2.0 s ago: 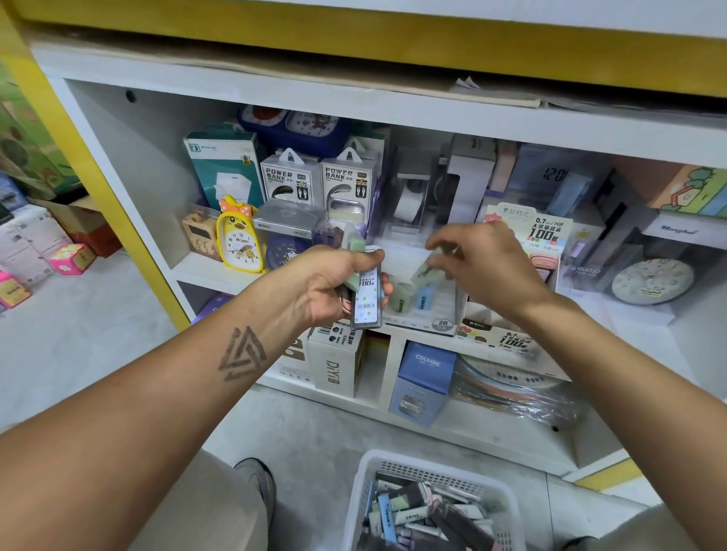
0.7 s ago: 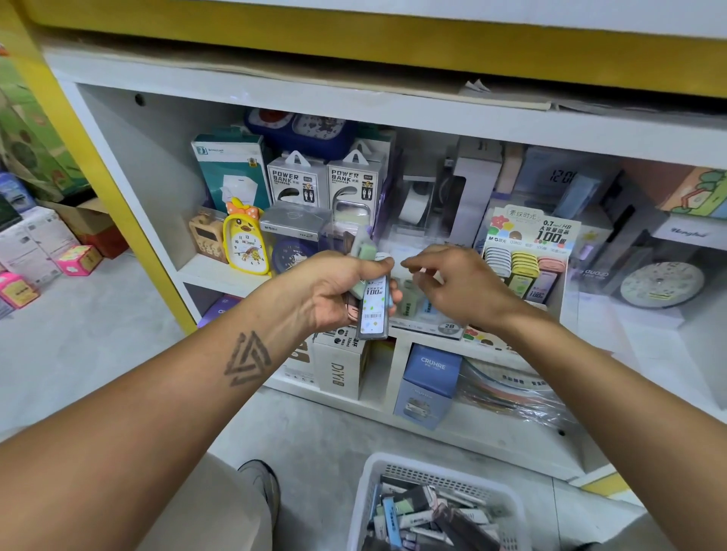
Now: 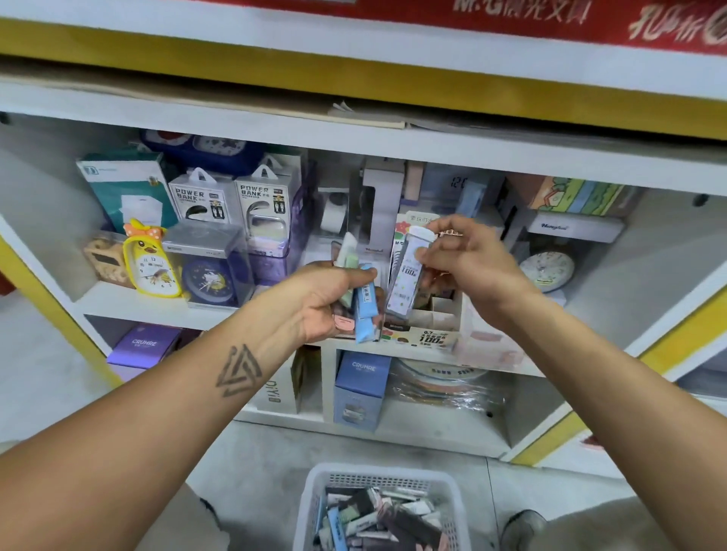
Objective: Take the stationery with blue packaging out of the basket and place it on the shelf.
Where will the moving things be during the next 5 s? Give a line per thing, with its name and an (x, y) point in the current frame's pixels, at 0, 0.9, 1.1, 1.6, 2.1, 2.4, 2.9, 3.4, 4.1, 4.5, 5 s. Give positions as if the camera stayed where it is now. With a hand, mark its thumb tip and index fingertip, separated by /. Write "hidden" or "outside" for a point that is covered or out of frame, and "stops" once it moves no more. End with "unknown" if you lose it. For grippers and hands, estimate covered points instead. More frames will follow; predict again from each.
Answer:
white-capped pencil lead case: (408, 274) (403, 296) (401, 299) (404, 288) (400, 292) (399, 293) (398, 294) hidden hidden hidden hidden
white eraser: (346, 252) (344, 258) (355, 262) (357, 262) (359, 264) (378, 276) (390, 267) (360, 272) (354, 276) (352, 287) (345, 297)
blue eraser: (365, 324) (354, 328) (360, 334) (360, 337) (360, 339) (369, 353) (355, 314) (333, 300) (299, 313) (291, 303) (286, 306)
blue eraser: (367, 298) (358, 301) (365, 305) (366, 309) (367, 310) (380, 324) (350, 288) (325, 269) (291, 285) (282, 277) (276, 278)
green eraser: hidden hidden hidden hidden hidden hidden (328, 263) (302, 246) (269, 263) (259, 260) (253, 262)
pink-capped pencil lead case: (343, 311) (335, 314) (340, 317) (341, 318) (342, 321) (354, 326) (330, 297) (307, 286) (274, 299) (265, 293) (260, 295)
left hand: (377, 279)/(376, 279) (369, 283)/(364, 279) (378, 291)/(375, 291) (380, 293)/(378, 294) (382, 295)/(379, 295) (400, 312)/(396, 308) (361, 271)/(360, 271) (328, 249)/(331, 252) (299, 267)/(303, 270) (289, 257)/(292, 260) (282, 260)/(287, 261)
right hand: (421, 256)/(428, 239) (415, 279)/(416, 267) (421, 274)/(414, 275) (412, 265)/(419, 262) (415, 273)/(412, 278) (386, 265)/(385, 257) (409, 270)/(410, 265) (364, 293)/(364, 271) (354, 267)/(355, 256) (361, 270)/(358, 272) (358, 293)/(349, 279)

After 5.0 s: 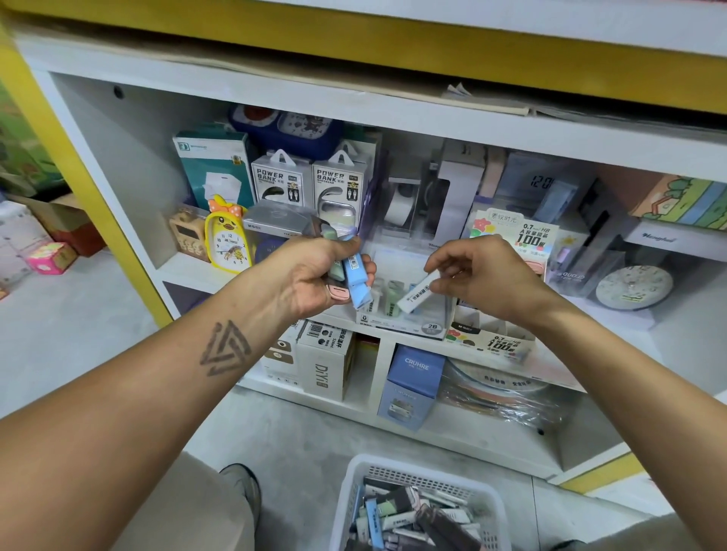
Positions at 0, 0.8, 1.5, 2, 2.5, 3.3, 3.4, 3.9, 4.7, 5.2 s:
white eraser: (419, 292) (392, 267) (379, 279) hidden hidden hidden hidden hidden hidden hidden
blue eraser: (360, 294) (338, 292) (335, 298) (355, 302) (458, 280) (461, 284) (442, 280) (418, 296) stops
blue eraser: (353, 266) (330, 265) (327, 272) (353, 272) (441, 302) (405, 261) (390, 256) (374, 273) (414, 271) (422, 255)
green eraser: (333, 248) (311, 248) (307, 255) (332, 255) (417, 271) (374, 240) (359, 236) (343, 250) (377, 256) (372, 252)
pink-capped pencil lead case: (336, 281) (314, 278) (308, 284) (324, 265) (411, 277) (371, 258) (357, 254) (337, 261) (366, 256) (361, 256)
left hand: (361, 248)/(366, 250) (336, 247)/(339, 253) (334, 253)/(338, 261) (365, 253)/(368, 254) (446, 288)/(455, 274) (402, 240)/(405, 235) (385, 238)/(386, 233) (372, 256)/(376, 252) (409, 259)/(402, 251) (404, 252)/(400, 255)
right hand: (432, 289)/(426, 273) (407, 257)/(400, 242) (389, 267)/(381, 259) (370, 263)/(365, 247) (453, 295)/(447, 255) (479, 279)/(479, 266) (463, 271)/(456, 258) (426, 292)/(423, 286) (414, 281)/(411, 275) (423, 259)/(419, 248)

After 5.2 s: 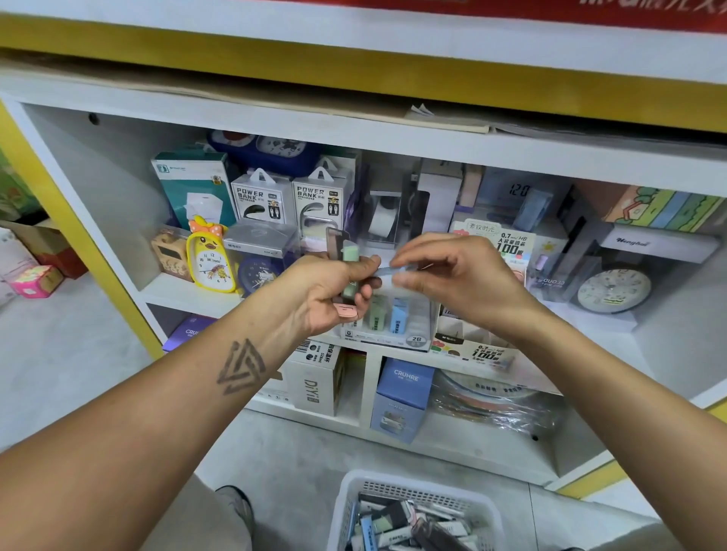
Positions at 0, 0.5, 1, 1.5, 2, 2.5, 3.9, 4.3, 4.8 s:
blue eraser: (396, 270) (401, 292) stops
green eraser: (350, 268) (342, 281) (349, 282) (370, 295) (389, 268) (386, 287) hidden (379, 297) (379, 297)
pink-capped pencil lead case: (340, 273) (331, 273) (331, 275) (347, 284) (323, 279) (325, 286) (498, 276) (508, 285) (503, 294)
left hand: (382, 267)/(378, 269) (346, 264)/(362, 268) (352, 272)/(360, 275) (372, 296)/(377, 283) (340, 270)/(342, 270) (331, 262)/(339, 276) (478, 270)/(493, 246) (488, 317)/(489, 270) (483, 320)/(487, 273)
right hand: (399, 274)/(395, 263) (410, 284)/(408, 285) (413, 291)/(405, 296) (368, 259)/(370, 269) (407, 266)/(399, 258) (390, 273)/(385, 268) (538, 268)/(537, 250) (539, 265)/(534, 256) (521, 274)/(522, 274)

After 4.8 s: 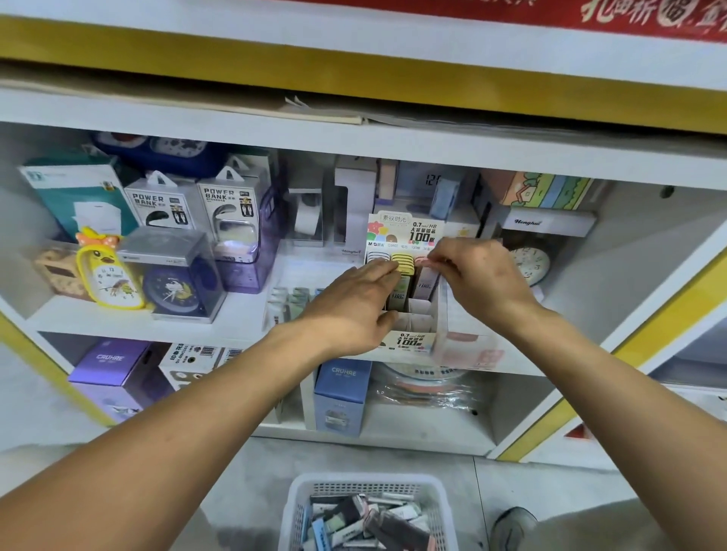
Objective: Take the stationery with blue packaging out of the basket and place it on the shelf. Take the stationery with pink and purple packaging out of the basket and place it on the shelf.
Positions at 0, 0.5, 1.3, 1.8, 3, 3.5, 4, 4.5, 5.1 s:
bunch of pastel pens and lead cases: hidden hidden hidden outside (394, 531) (383, 493) (382, 474) (351, 405) (314, 337)
white eraser: hidden hidden hidden hidden hidden hidden hidden (398, 456) (401, 338)
pale pink pen: hidden hidden hidden hidden hidden hidden (393, 513) (377, 433) (338, 362)
pale pink pen: hidden hidden hidden hidden hidden hidden (381, 531) (367, 452) (328, 379)
left hand: (398, 308)/(401, 262) (373, 354)/(390, 345) outside/(367, 515) (374, 550)/(376, 523) outside/(380, 527) (393, 521)/(393, 500) (402, 487)/(405, 477) (375, 398)/(383, 397) (337, 333)/(339, 332)
right hand: (429, 260)/(432, 259) (427, 319)/(407, 326) outside/(411, 529) outside/(399, 535) (430, 531)/(422, 504) (421, 541)/(400, 506) (392, 544)/(378, 525) (414, 481)/(402, 472) (414, 348)/(408, 322)

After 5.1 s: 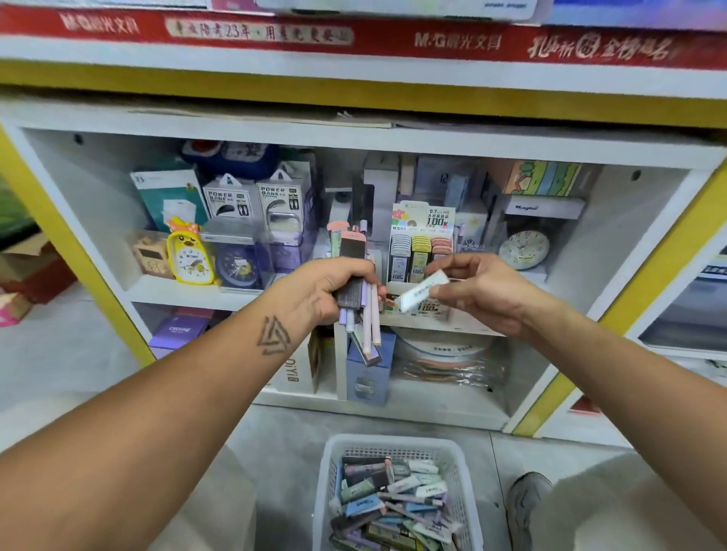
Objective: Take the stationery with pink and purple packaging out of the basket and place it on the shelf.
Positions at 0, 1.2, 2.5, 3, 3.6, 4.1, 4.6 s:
bunch of pastel pens and lead cases: (357, 290) (269, 271) (287, 283) (331, 270) (397, 270) (410, 276) (410, 275)
white eraser: (423, 291) (354, 268) (318, 259) hidden hidden hidden hidden
pale pink pen: (375, 309) (292, 290) (312, 302) (402, 263) (479, 242) (473, 248) (464, 247)
pale pink pen: (367, 322) (283, 301) (301, 317) (352, 302) (411, 304) (422, 309) (424, 311)
purple pen: hidden (273, 246) (293, 264) (342, 259) (409, 255) (420, 258) (423, 259)
left hand: (373, 288)/(376, 285) (287, 271)/(289, 266) (309, 285)/(314, 277) (353, 269)/(354, 264) (417, 274)/(416, 268) (432, 281)/(428, 274) (435, 281)/(433, 276)
right hand: (433, 298)/(428, 278) (365, 251)/(355, 244) (315, 247)/(312, 253) (413, 214)/(415, 207) (493, 217)/(494, 215) (485, 222)/(486, 226) (465, 228)/(464, 227)

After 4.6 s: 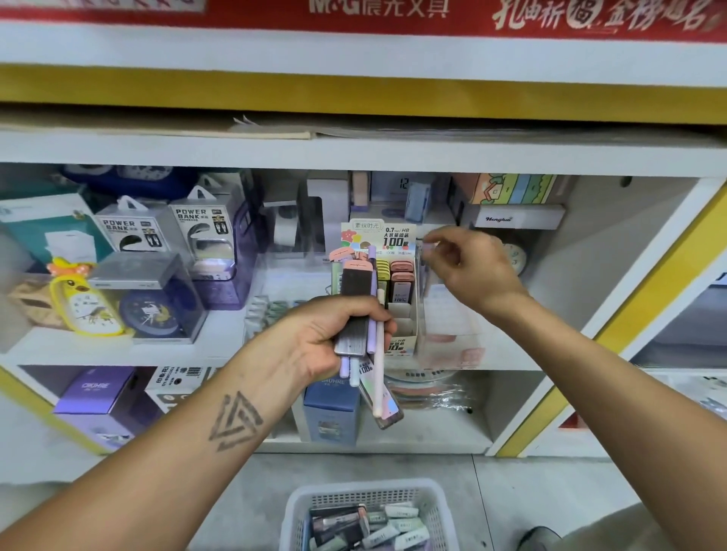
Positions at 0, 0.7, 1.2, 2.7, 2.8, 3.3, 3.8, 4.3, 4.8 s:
bunch of pastel pens and lead cases: (359, 322) (367, 334) (382, 323) (379, 329) (376, 329) (383, 329) (357, 337) (343, 339) (352, 339)
pale pink pen: (378, 369) (459, 282) (444, 276) (428, 270) (428, 270) hidden hidden hidden hidden
purple pen: (373, 301) (383, 310) (398, 298) (438, 268) (437, 268) (428, 278) hidden hidden hidden
pink-capped pencil lead case: hidden hidden hidden (393, 298) (392, 298) (402, 293) (430, 266) (406, 276) (403, 274)
left hand: (390, 328)/(388, 322) (400, 332)/(399, 326) (414, 326)/(415, 317) (410, 332)/(407, 325) (410, 332)/(407, 325) (415, 335)/(417, 330) (389, 330)/(396, 322) (377, 332)/(376, 326) (387, 344)/(389, 341)
right hand: (426, 251)/(425, 248) (493, 227)/(495, 229) (459, 250)/(460, 253) (448, 245)/(455, 241) (443, 249)/(452, 249) (422, 251)/(417, 249) (448, 232)/(451, 238) (409, 259)/(415, 252) (395, 253)/(389, 253)

